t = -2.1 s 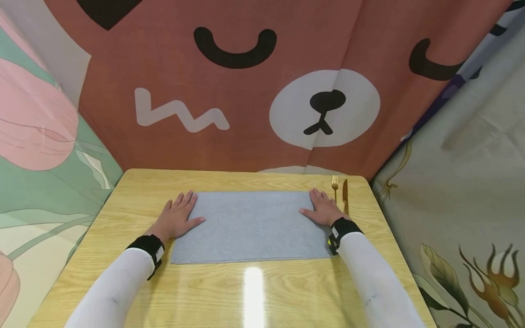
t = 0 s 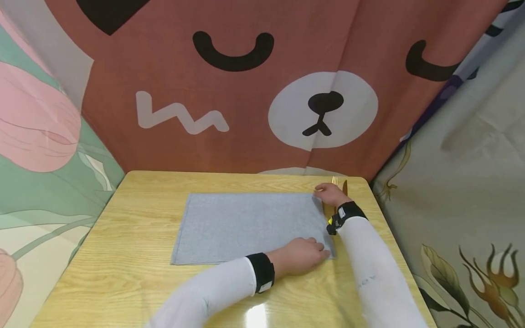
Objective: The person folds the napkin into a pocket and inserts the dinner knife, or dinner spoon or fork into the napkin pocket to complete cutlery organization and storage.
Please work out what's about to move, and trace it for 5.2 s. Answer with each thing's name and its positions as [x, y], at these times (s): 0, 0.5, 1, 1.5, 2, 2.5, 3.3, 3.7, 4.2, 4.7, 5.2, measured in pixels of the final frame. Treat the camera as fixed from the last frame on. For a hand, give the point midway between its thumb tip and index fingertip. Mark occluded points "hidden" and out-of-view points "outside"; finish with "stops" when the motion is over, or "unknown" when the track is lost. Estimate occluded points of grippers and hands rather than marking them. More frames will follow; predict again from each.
gray cloth napkin: [253, 226] [253, 226] [253, 226] [253, 226] [254, 226] [256, 226] [268, 227] [273, 227] [278, 228] stops
left hand: [325, 258] [333, 256] [328, 255] [331, 253] [332, 255] [337, 255] [344, 254] [343, 260] [347, 257] [349, 253] [330, 248]
right hand: [317, 191] [319, 196] [322, 195] [320, 194] [322, 194] [324, 196] [336, 192] [341, 194] [344, 186] [349, 189] [336, 178]

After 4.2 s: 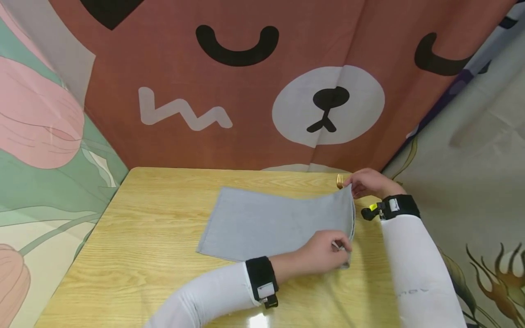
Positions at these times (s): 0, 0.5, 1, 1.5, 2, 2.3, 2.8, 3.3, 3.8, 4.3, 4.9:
gray cloth napkin: [281, 226] [286, 228] [283, 228] [274, 223] [270, 228] [266, 227] [261, 226] [256, 228] [253, 229] stops
left hand: [352, 255] [354, 251] [335, 246] [297, 244] [272, 246] [264, 242] [243, 239] [230, 251] [220, 254] [216, 255] [215, 255]
right hand: [348, 184] [353, 186] [341, 176] [312, 167] [290, 164] [276, 164] [257, 170] [243, 175] [237, 182] [234, 185] [235, 188]

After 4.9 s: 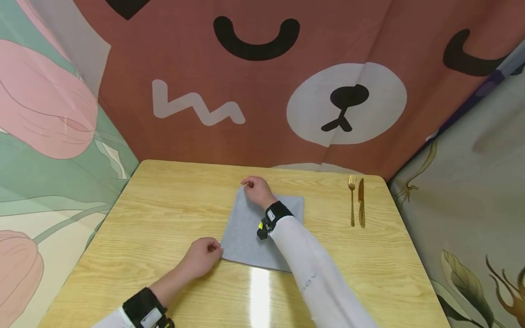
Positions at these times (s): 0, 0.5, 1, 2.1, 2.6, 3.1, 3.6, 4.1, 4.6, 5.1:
left hand: [224, 252] [223, 251] [222, 250] [223, 250] [222, 250] [222, 247] [226, 240] [247, 213] [254, 209] [252, 207]
right hand: [245, 186] [252, 190] [258, 191] [287, 187] [293, 188] [296, 201] [293, 228] [290, 270] [291, 288] [292, 292]

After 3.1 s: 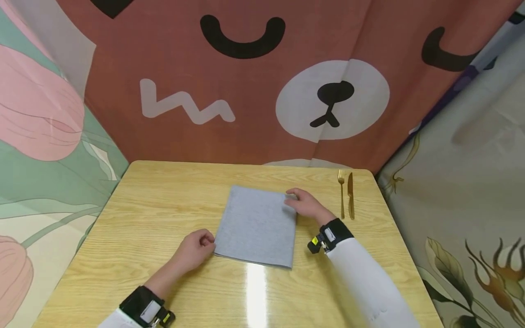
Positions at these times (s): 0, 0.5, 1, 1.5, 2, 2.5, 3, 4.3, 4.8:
gray cloth napkin: [258, 226] [258, 226] [258, 226] [258, 226] [258, 225] [259, 224] [259, 223] [266, 222] [269, 222]
left hand: [216, 244] [220, 237] [240, 209] [246, 205] [245, 204] [239, 203] [227, 208] [225, 244] [236, 260]
right hand: [288, 196] [285, 223] [283, 263] [284, 281] [285, 284] [289, 278] [302, 258] [307, 209] [300, 198]

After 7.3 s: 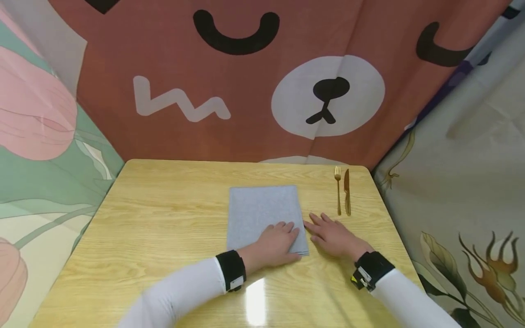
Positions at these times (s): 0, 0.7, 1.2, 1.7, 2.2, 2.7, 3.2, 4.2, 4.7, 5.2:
left hand: [302, 244] [306, 247] [305, 248] [302, 248] [299, 241] [302, 243] [306, 242] [274, 204] [257, 200] [245, 197]
right hand: [310, 229] [314, 255] [312, 257] [308, 262] [299, 259] [292, 261] [291, 264] stops

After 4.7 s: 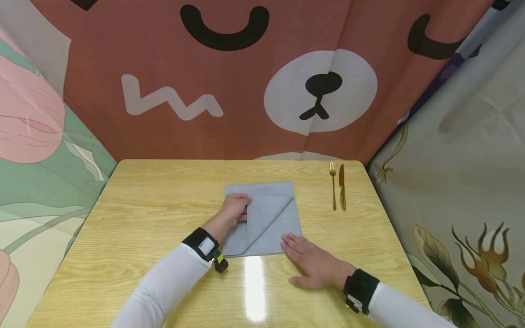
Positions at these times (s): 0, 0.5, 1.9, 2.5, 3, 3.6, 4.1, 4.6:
left hand: [252, 198] [240, 195] [232, 189] [230, 189] [237, 193] [238, 229] unknown

